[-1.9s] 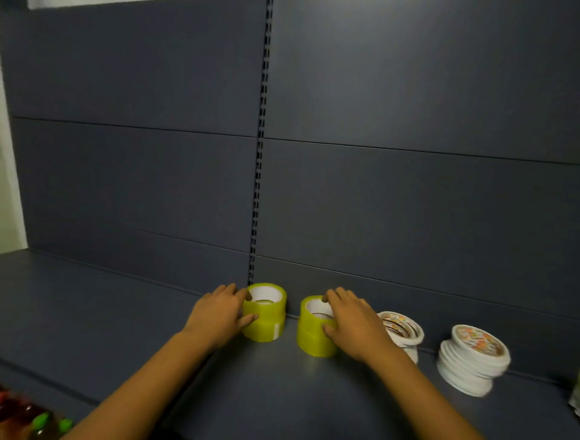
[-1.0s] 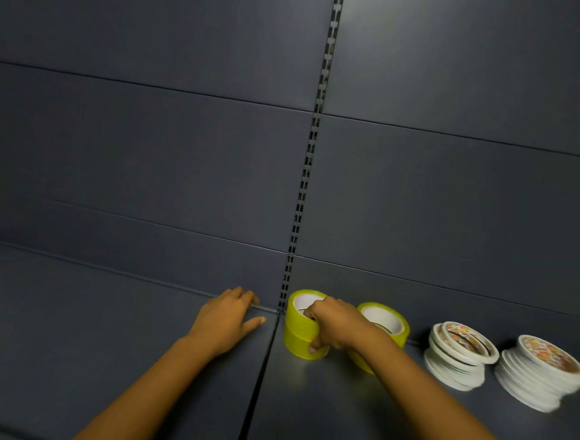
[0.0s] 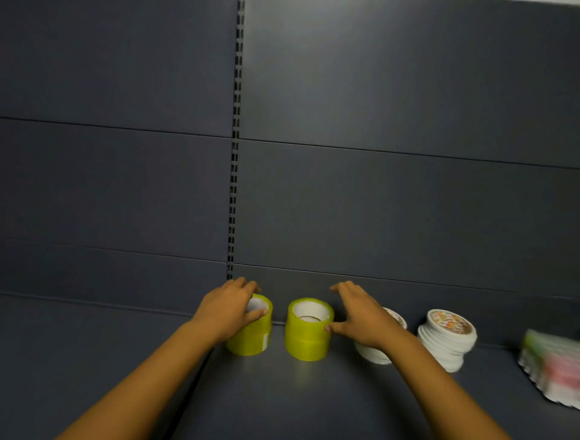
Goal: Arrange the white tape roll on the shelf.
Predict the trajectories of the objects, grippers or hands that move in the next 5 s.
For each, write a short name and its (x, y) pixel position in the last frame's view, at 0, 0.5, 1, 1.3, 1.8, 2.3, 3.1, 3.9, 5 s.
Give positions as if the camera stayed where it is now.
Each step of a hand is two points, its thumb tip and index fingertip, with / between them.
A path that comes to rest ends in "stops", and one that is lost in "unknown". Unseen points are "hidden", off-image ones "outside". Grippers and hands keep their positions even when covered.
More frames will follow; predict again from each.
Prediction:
left hand: (268, 305)/(260, 287) (326, 336)/(321, 307) (318, 344)/(308, 321) (316, 344)/(305, 321) (349, 339)/(330, 303) (367, 304)/(352, 297) (356, 309)/(366, 303) (358, 306)/(371, 314) (351, 308)/(368, 314)
right hand: (322, 324)/(330, 284) (381, 336)/(381, 294) (361, 311)/(360, 281) (357, 310)/(358, 280) (402, 325)/(397, 291) (405, 313)/(405, 294) (395, 305)/(378, 305) (396, 310)/(375, 316) (396, 311)/(376, 317)

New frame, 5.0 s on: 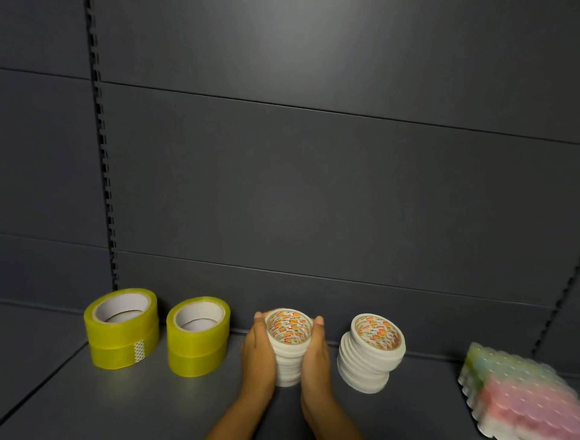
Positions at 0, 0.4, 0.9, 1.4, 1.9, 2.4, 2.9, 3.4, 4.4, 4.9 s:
stack of white tape rolls: (372, 352) (372, 352) (372, 352) (372, 352) (382, 353) (370, 352) (376, 354) (382, 357) (379, 364) (379, 364)
left hand: (258, 312)/(280, 319) (254, 308)/(267, 297) (345, 341)/(323, 304) (392, 380)/(365, 341) (367, 330)/(355, 318) (348, 329)/(363, 329) (346, 325)/(368, 329) (350, 327)/(358, 310) (378, 322)/(368, 304) (464, 384)/(438, 330)
right hand: (314, 316)/(291, 322) (319, 309)/(313, 296) (409, 356)/(412, 300) (467, 408)/(455, 345) (408, 324)/(397, 317) (391, 327)/(368, 329) (398, 325)/(375, 325) (397, 325)/(376, 322) (406, 315)/(405, 305) (528, 362)/(518, 316)

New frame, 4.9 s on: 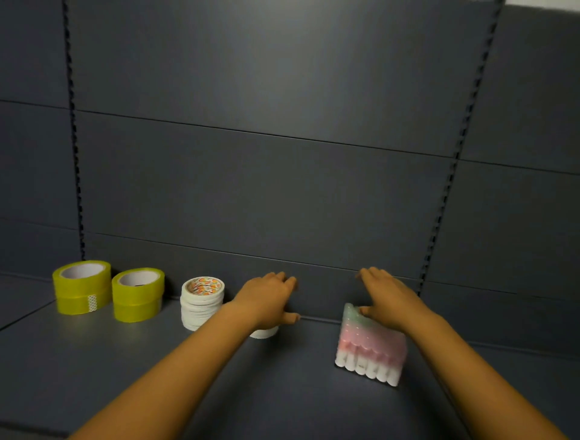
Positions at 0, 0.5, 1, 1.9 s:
left hand: (300, 313)/(295, 281) (362, 371)/(352, 328) (379, 364)/(345, 312) (378, 325)/(356, 298)
right hand: (354, 303)/(357, 273) (439, 376)/(432, 331) (386, 375)/(391, 332) (384, 345)/(389, 304)

